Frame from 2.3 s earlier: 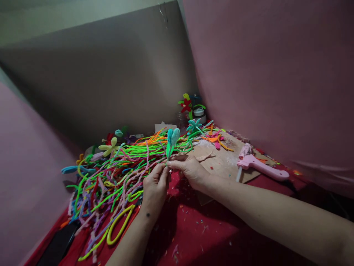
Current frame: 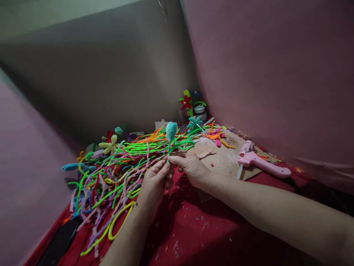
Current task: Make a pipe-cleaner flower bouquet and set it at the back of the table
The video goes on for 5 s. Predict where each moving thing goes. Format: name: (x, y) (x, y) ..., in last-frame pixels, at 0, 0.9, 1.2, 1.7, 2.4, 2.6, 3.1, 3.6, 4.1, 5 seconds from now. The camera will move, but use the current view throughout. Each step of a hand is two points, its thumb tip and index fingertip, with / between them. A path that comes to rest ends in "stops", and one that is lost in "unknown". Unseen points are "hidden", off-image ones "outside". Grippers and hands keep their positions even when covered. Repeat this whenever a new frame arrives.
left hand: (173, 163)/(174, 163) (169, 163)/(171, 168) (169, 162)/(170, 166) (170, 163)/(171, 168) (169, 162)/(169, 168) (169, 162)/(170, 166) (170, 165)/(170, 166) (170, 165)/(171, 171) (170, 163)/(169, 166) (173, 167)/(169, 162)
right hand: (168, 158)/(169, 164) (167, 162)/(168, 168) (168, 161)/(168, 162) (165, 159)/(170, 168) (165, 160)/(159, 164) (168, 161)/(162, 166) (169, 161)/(172, 170) (166, 160)/(166, 169) (169, 162)/(168, 164) (171, 160)/(169, 157)

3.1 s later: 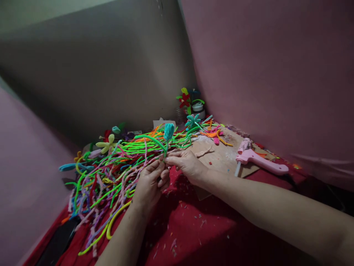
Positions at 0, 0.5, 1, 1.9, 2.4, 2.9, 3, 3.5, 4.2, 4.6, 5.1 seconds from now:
left hand: (168, 163)/(168, 164) (168, 164)/(169, 169) (167, 162)/(167, 165) (171, 166)/(167, 161) (168, 165)/(170, 167) (165, 160)/(168, 162) (166, 160)/(168, 164) (168, 165)/(166, 159) (165, 155)/(166, 158) (165, 157)/(166, 159) (171, 163)/(171, 161)
right hand: (166, 159)/(169, 168) (163, 159)/(164, 168) (166, 160)/(165, 163) (169, 158)/(166, 156) (167, 160)/(166, 161) (167, 160)/(166, 160) (168, 160)/(168, 161) (166, 158)/(166, 158) (162, 153)/(163, 160) (163, 154)/(163, 158) (165, 154)/(166, 156)

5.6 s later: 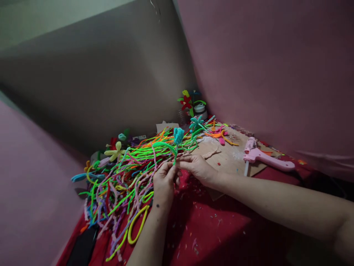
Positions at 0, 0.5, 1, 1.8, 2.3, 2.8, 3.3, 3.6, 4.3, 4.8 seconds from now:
right hand: (176, 163)/(175, 167) (178, 165)/(173, 166) (178, 164)/(179, 164) (179, 162)/(179, 161) (179, 162)/(179, 162) (179, 163)/(180, 167) (178, 163)/(176, 163) (180, 161)/(180, 163) (180, 164)/(178, 165) (182, 162)/(181, 164)

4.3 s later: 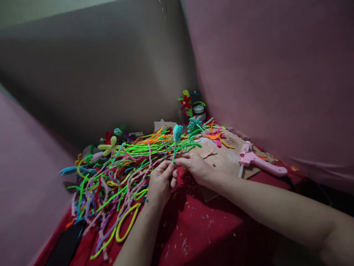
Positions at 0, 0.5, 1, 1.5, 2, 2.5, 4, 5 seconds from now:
teal pipe-cleaner tulip with green leaf: (176, 141) (180, 141) (180, 144) (178, 142) (182, 144) (176, 143) (166, 137) (176, 142)
left hand: (176, 162)/(176, 167) (179, 165)/(177, 164) (174, 167)/(178, 169) (175, 163)/(176, 167) (175, 165)/(179, 167) (175, 164)/(177, 168) (169, 159)/(171, 165) (174, 163)/(176, 169)
right hand: (175, 162)/(173, 164) (178, 161)/(177, 163) (176, 163)/(177, 165) (174, 162)/(175, 165) (172, 163)/(174, 167) (174, 163)/(171, 164) (167, 160)/(169, 156) (171, 161)/(170, 161)

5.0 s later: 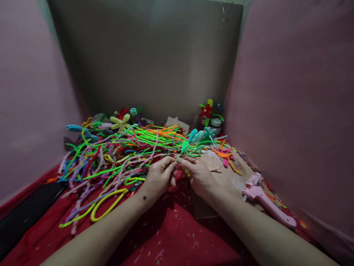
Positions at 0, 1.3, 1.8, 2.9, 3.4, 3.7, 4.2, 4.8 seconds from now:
teal pipe-cleaner tulip with green leaf: (189, 143) (200, 144) (195, 148) (191, 143) (191, 144) (191, 146) (194, 145) (184, 149)
left hand: (179, 163)/(178, 171) (180, 168)/(179, 158) (176, 166)/(179, 169) (179, 166)/(180, 169) (180, 165)/(178, 169) (178, 166)/(175, 170) (177, 159)/(178, 169) (182, 166)/(177, 166)
right hand: (178, 161)/(176, 160) (184, 157)/(182, 155) (178, 162)/(175, 161) (179, 162)/(175, 160) (177, 162)/(173, 158) (177, 164)/(176, 164) (179, 163)/(177, 165) (172, 172)/(172, 172)

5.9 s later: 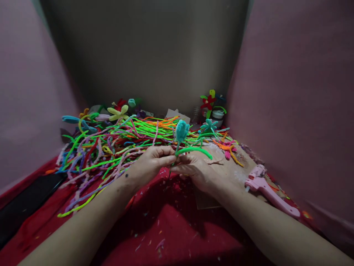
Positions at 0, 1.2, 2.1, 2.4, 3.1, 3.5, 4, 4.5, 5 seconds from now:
teal pipe-cleaner tulip with green leaf: (180, 142) (195, 138) (192, 134) (195, 135) (192, 133) (191, 131) (195, 132) (195, 135) (191, 133)
right hand: (171, 167)/(172, 170) (178, 156)/(178, 160) (179, 160)/(180, 155) (181, 156)/(181, 153) (181, 152)/(179, 155) (180, 155)/(181, 155) (182, 153)/(183, 152) (180, 154)/(178, 153) (180, 154)/(175, 151)

